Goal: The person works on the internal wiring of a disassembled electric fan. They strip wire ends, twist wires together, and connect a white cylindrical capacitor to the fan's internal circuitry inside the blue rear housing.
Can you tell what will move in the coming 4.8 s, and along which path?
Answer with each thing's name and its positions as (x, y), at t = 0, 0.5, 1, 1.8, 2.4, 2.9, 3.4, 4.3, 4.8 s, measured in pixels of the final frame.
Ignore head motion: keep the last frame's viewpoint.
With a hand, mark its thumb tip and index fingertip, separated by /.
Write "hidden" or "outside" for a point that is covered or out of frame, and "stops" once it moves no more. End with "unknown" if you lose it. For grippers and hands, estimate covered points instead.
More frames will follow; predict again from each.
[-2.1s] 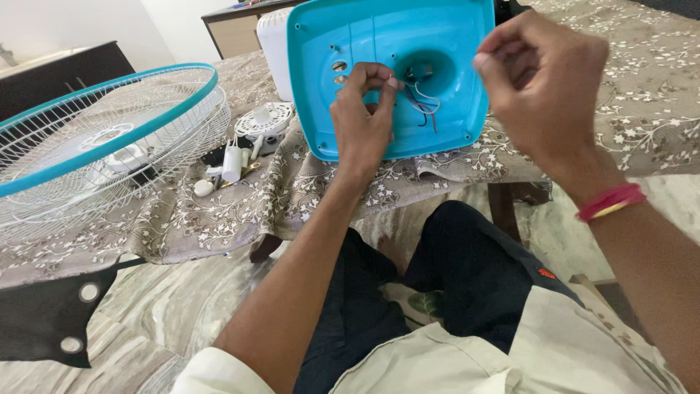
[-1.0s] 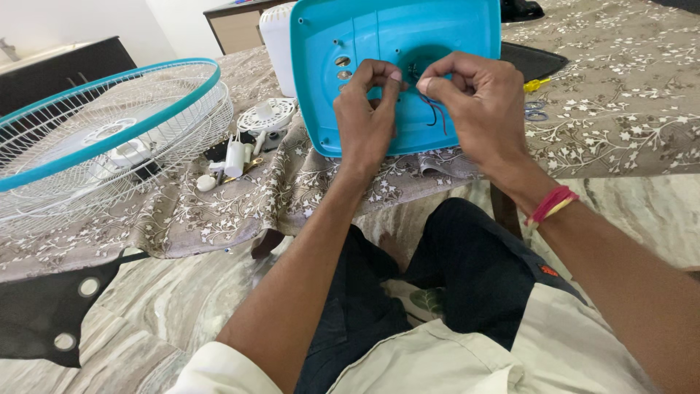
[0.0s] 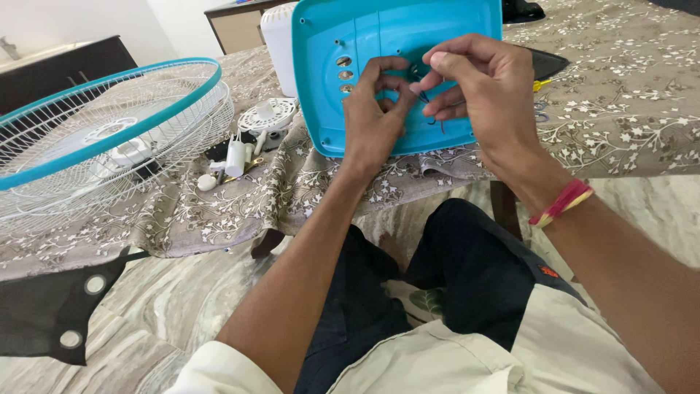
left hand: (413, 90)/(402, 65) (410, 88)/(394, 66) (410, 89)/(396, 68) (423, 92)/(421, 79) (418, 85)/(421, 73) (404, 76)/(408, 64) (417, 100)/(412, 78) (420, 96)/(420, 92) (423, 99)/(424, 92)
right hand: (440, 56)/(427, 59) (474, 23)/(474, 19) (469, 25)/(476, 23) (430, 77)/(445, 89) (431, 85)/(442, 67) (469, 59)/(467, 103) (454, 113)/(452, 107) (430, 114)/(442, 92) (442, 96)/(439, 101)

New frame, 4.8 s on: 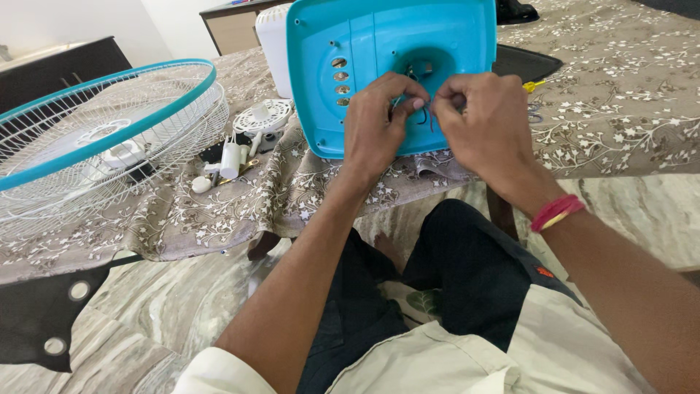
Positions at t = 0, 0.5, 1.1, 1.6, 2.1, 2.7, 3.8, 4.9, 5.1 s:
bunch of thin fan wires: (424, 106) (422, 102) (420, 98) (415, 93) (425, 93) (426, 85) (426, 96) (418, 90) (419, 91)
left hand: (420, 100)/(422, 93) (413, 94)/(414, 86) (407, 88)/(409, 82) (402, 85)/(404, 72) (404, 112)/(416, 87) (420, 105)/(417, 85) (425, 93)/(429, 81) (406, 82)/(412, 91) (413, 84)/(417, 88)
right hand: (440, 98)/(436, 103) (443, 85)/(436, 113) (446, 77)/(436, 105) (419, 112)/(424, 102) (445, 92)/(438, 100) (460, 58)/(454, 69) (428, 86)/(435, 84) (544, 117)/(521, 107) (539, 112)/(533, 103)

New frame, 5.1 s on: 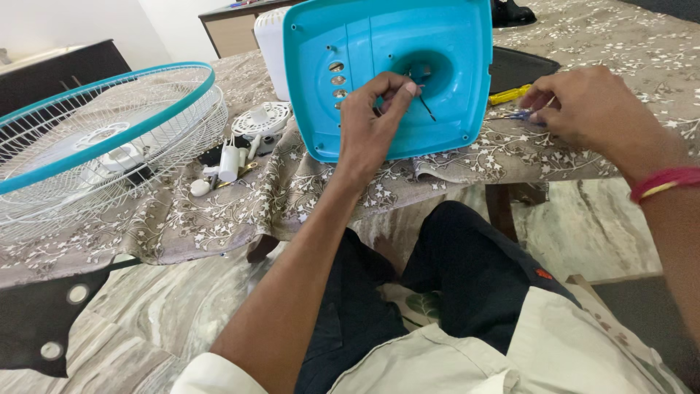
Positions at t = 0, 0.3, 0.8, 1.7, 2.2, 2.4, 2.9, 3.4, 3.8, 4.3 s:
small blue-handled scissors: (521, 115) (521, 115) (521, 115) (521, 115) (529, 111) (528, 102) (529, 123) (532, 124) (533, 127) (532, 102)
left hand: (412, 86)/(416, 90) (416, 92)/(415, 94) (413, 96)/(414, 100) (424, 98)/(408, 82) (404, 82)/(405, 76) (409, 87)/(405, 88) (410, 96)/(413, 95) (410, 95)/(412, 96) (407, 94)/(410, 94) (405, 86)/(405, 85)
right hand: (538, 113)/(533, 104) (539, 118)/(521, 108) (545, 117)/(523, 105) (541, 121)/(530, 106) (534, 112)/(541, 107) (538, 108)/(543, 96) (541, 116)/(537, 113) (538, 126)/(533, 115) (539, 130)/(537, 124) (542, 109)/(542, 104)

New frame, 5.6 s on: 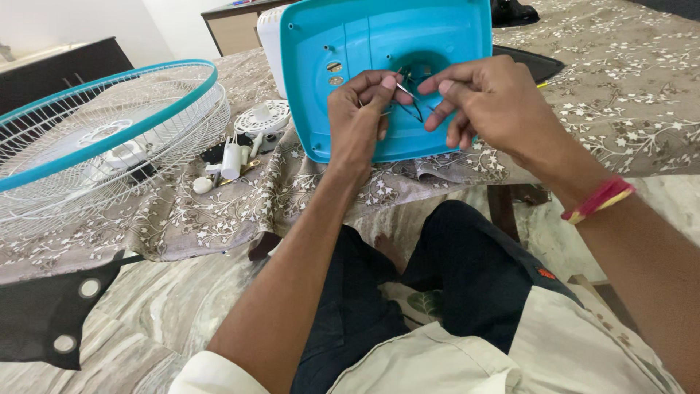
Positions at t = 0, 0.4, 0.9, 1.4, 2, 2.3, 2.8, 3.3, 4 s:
right hand: (438, 84)/(422, 92) (444, 62)/(449, 56) (435, 108)/(433, 108) (421, 120)/(428, 115) (407, 126)/(434, 118) (408, 122)/(432, 115) (409, 122)/(433, 112) (410, 124)/(435, 124) (413, 119)/(438, 130)

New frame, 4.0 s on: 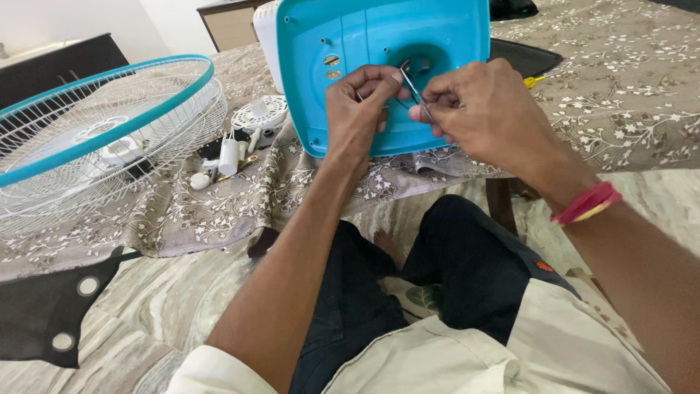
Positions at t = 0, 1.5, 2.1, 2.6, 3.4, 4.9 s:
small blue-handled scissors: (418, 96) (415, 97) (415, 97) (415, 98) (499, 41) hidden
bunch of thin fan wires: (400, 83) (398, 82) (397, 83) (399, 85) (403, 85) (413, 95)
left hand: (398, 76)/(400, 76) (389, 73)/(397, 78) (390, 74)/(397, 80) (390, 75)/(398, 79) (390, 72)/(397, 77) (411, 88)/(411, 87)
right hand: (409, 113)/(435, 124) (411, 128)/(431, 111) (411, 124)/(427, 111) (417, 117)/(431, 108) (492, 44)/(513, 37) (416, 92)/(421, 73)

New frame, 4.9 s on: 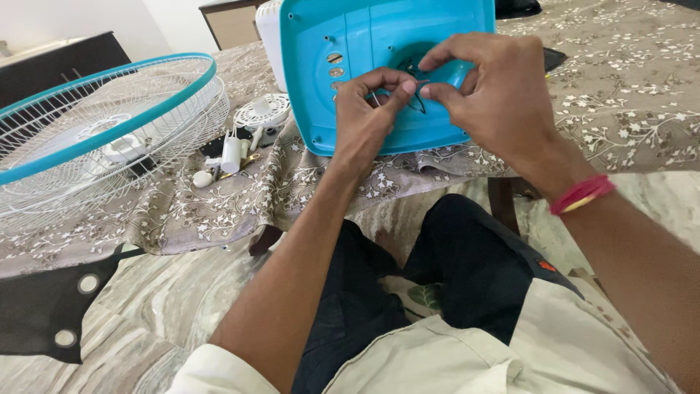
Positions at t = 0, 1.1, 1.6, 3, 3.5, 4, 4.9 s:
bunch of thin fan wires: (417, 92) (420, 98) (417, 98) (422, 99) stops
left hand: (414, 86)/(415, 84) (422, 100)/(419, 90) (415, 96)/(414, 90) (427, 101)/(426, 98) stops
right hand: (420, 89)/(426, 70) (426, 74)/(432, 110) (422, 96)/(432, 75) (422, 101)/(439, 87) (432, 91)/(442, 101) (437, 65)/(446, 98) (456, 75)/(459, 126)

